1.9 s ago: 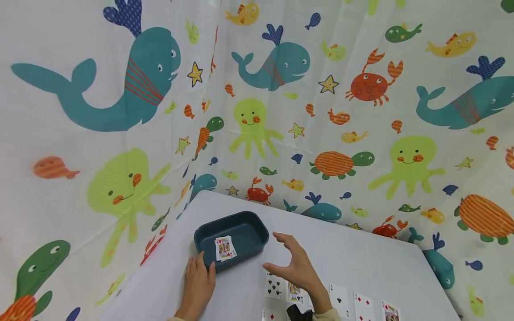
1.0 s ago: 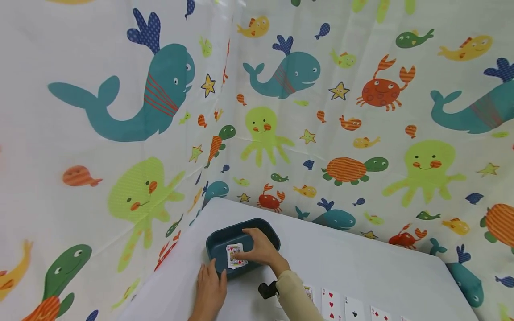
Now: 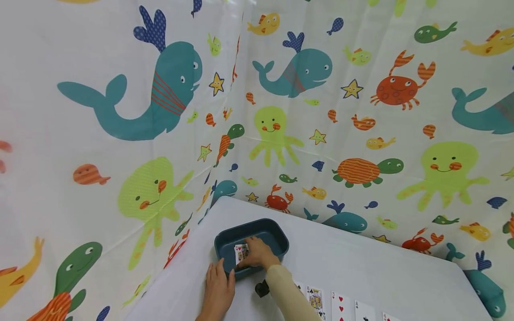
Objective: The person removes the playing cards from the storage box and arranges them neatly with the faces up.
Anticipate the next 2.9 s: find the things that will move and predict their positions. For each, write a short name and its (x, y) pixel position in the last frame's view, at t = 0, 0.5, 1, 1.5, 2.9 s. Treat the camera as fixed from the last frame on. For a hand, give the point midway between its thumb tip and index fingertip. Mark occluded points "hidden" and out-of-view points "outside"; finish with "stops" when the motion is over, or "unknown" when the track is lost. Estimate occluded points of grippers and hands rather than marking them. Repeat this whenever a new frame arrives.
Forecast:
red jack of hearts playing card: (242, 254) (241, 254) (241, 252) (246, 247) (271, 248)
right hand: (236, 255) (236, 255) (236, 254) (239, 248) (265, 250)

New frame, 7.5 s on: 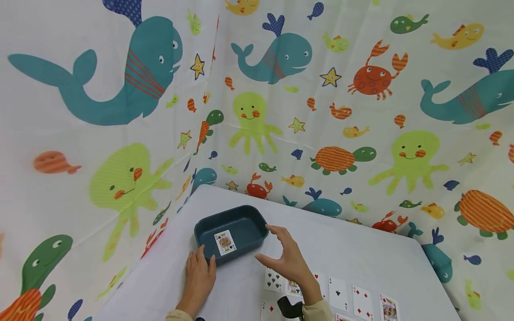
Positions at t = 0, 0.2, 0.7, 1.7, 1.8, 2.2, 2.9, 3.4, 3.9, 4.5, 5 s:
queen of spades playing card: (225, 243) (225, 243) (225, 243) (225, 249) (224, 249) (224, 249) (224, 245) (226, 243) (226, 245) (226, 241) (232, 230)
right hand: (255, 242) (247, 237) (229, 234) (214, 247) (215, 249) (216, 251) (218, 246) (219, 245) (220, 246) (220, 244) (226, 232)

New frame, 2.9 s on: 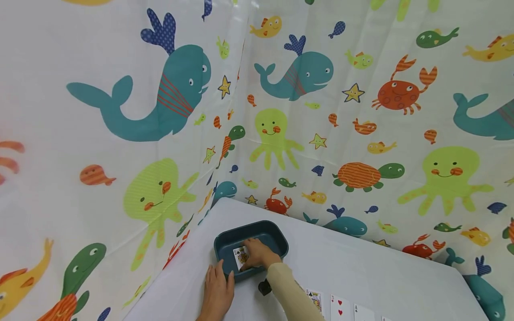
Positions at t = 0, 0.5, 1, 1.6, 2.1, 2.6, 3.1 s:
queen of spades playing card: (242, 258) (244, 256) (244, 258) (244, 254) (251, 242) (262, 242) (276, 251)
right hand: (236, 259) (238, 258) (238, 259) (238, 256) (245, 245) (256, 244) (268, 251)

